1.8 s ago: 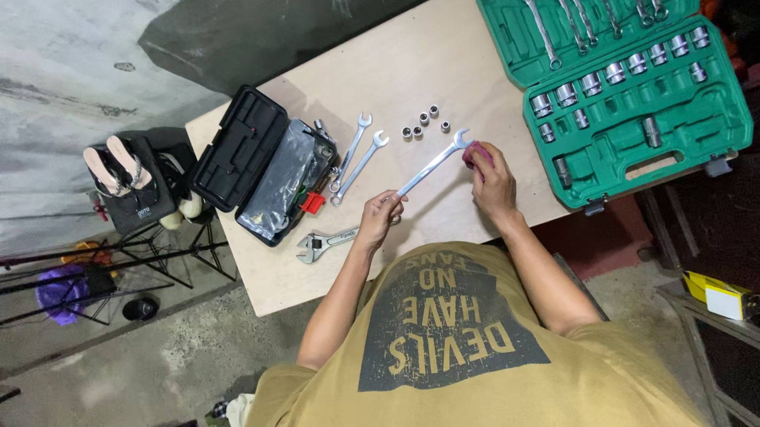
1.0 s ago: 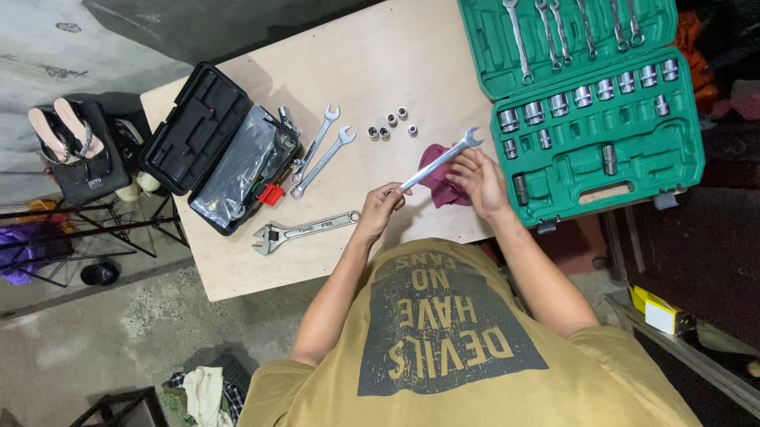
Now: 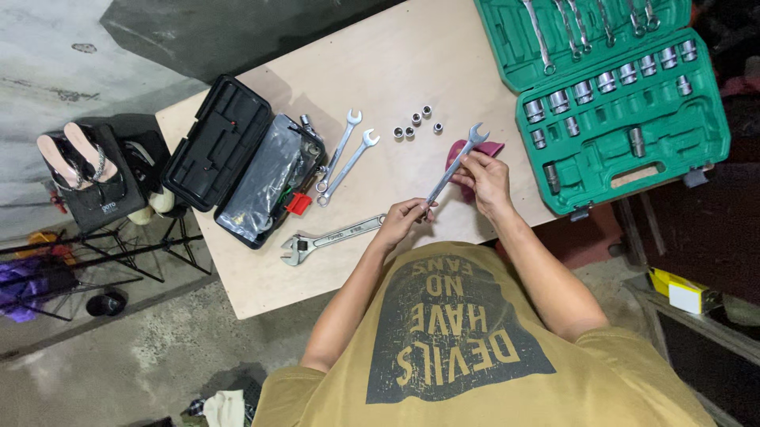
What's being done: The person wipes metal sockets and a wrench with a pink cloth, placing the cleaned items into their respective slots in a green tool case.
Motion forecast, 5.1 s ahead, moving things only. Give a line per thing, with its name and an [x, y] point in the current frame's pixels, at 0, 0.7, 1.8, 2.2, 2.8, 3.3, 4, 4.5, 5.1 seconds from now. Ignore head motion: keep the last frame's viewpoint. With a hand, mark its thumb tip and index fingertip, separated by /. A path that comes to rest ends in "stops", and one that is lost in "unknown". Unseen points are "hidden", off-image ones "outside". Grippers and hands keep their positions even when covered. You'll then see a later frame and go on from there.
large silver combination wrench: [452, 170] [414, 187] [594, 132] [625, 89] [621, 38] outside outside outside outside
left hand: [425, 205]/[436, 206] [405, 121]/[410, 125] [545, 98]/[540, 107] [563, 65]/[559, 76] [531, 48]/[532, 59] [518, 36]/[521, 45] [524, 4]/[524, 6] outside [510, 4]/[504, 1]
right hand: [465, 156]/[458, 155] [427, 166]/[420, 162] [561, 132]/[543, 136] [586, 130]/[556, 139] [568, 134]/[561, 125] [579, 107]/[574, 98] [573, 69]/[570, 59] [545, 44]/[553, 25] [533, 57]/[538, 39]

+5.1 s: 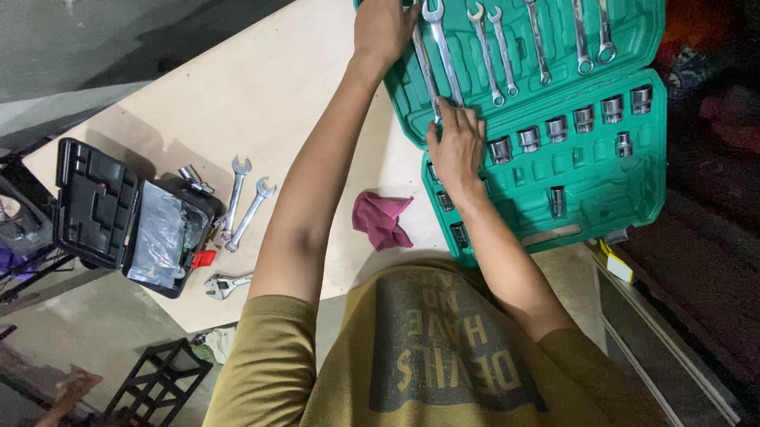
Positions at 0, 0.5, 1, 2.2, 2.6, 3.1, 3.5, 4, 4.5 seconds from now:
large silver combination wrench: [426, 66] [428, 65] [428, 68] [409, 45] stops
right hand: [434, 125]/[441, 98] [432, 125]/[440, 99] [440, 125]/[438, 110] [442, 128]/[445, 113] [443, 139]/[452, 114] [445, 163]/[479, 129] [415, 216]/[438, 186] [349, 281]/[351, 258] [317, 316]/[314, 315]

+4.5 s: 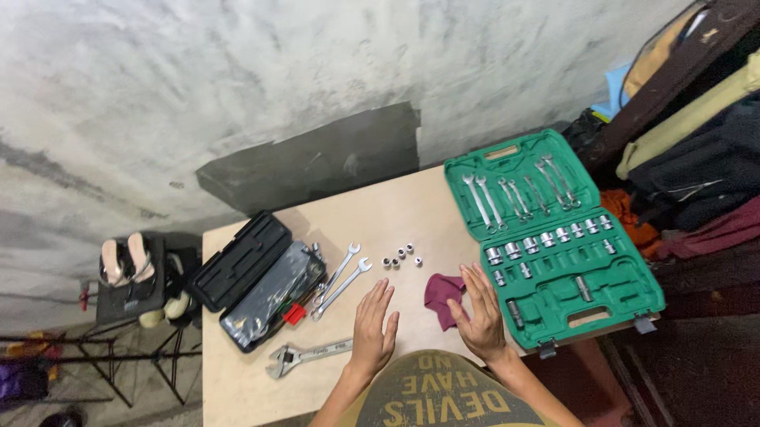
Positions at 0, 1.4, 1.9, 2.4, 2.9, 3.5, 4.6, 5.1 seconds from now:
silver combination wrench: [341, 288] [341, 288] [341, 288] [341, 288] [341, 288] [341, 288] [348, 269] [352, 279]
left hand: [395, 314]/[390, 287] [389, 340]/[379, 319] [374, 342]/[365, 321] [349, 336]/[341, 314] [329, 327]/[322, 308] [340, 286]/[335, 272] [337, 286]/[338, 277] [346, 297]/[345, 282]
right hand: [451, 301]/[465, 271] [445, 325]/[452, 298] [422, 327]/[427, 299] [392, 319]/[397, 293] [369, 307]/[371, 283] [357, 266]/[350, 253] [359, 268]/[355, 261] [361, 279]/[357, 271]

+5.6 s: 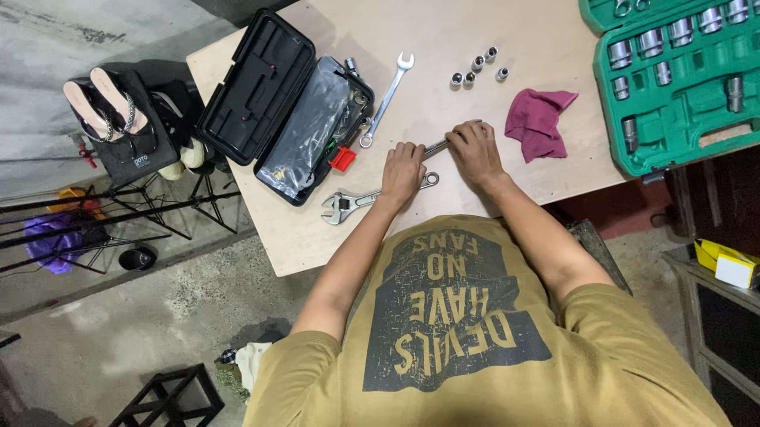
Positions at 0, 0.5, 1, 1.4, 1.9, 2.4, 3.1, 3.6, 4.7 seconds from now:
silver combination wrench: [436, 148] [460, 155] [469, 147] [454, 150] [466, 142] [479, 139] [480, 144] stops
pink cloth: [538, 122] [538, 122] [538, 122] [530, 119] [542, 124] [488, 146] [526, 110] [552, 104] [524, 113]
left hand: [423, 168]/[423, 150] [440, 169]/[440, 167] [440, 172]/[441, 171] [433, 177]/[440, 177] [445, 169]/[453, 170] [455, 167]/[458, 175] [456, 173]/[458, 179] stops
right hand: [450, 146]/[448, 135] [484, 143]/[478, 135] [497, 131]/[495, 113] [510, 130]/[524, 104] [549, 118]/[552, 101] [488, 154]/[478, 143] [525, 119]/[519, 102] [545, 114]/[542, 100] [523, 122]/[516, 104]

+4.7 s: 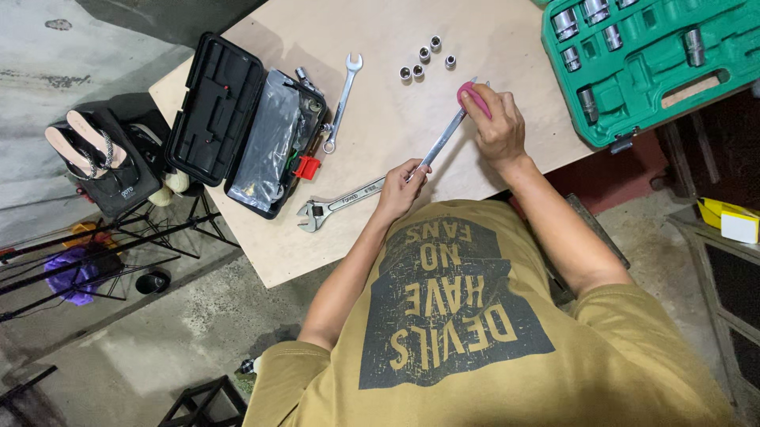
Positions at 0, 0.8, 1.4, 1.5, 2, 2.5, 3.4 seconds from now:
silver combination wrench: [443, 139] [441, 136] [448, 139] [447, 139] [446, 136] [454, 134] [464, 126]
pink cloth: [474, 100] [478, 104] [463, 127] [470, 116] [496, 108] [476, 140] [482, 120]
right hand: [476, 108]/[464, 92] [473, 113]/[467, 99] [461, 135]/[449, 122] [468, 122]/[457, 111] [512, 95]/[504, 73] [494, 114]/[475, 106] [499, 85]/[492, 86]

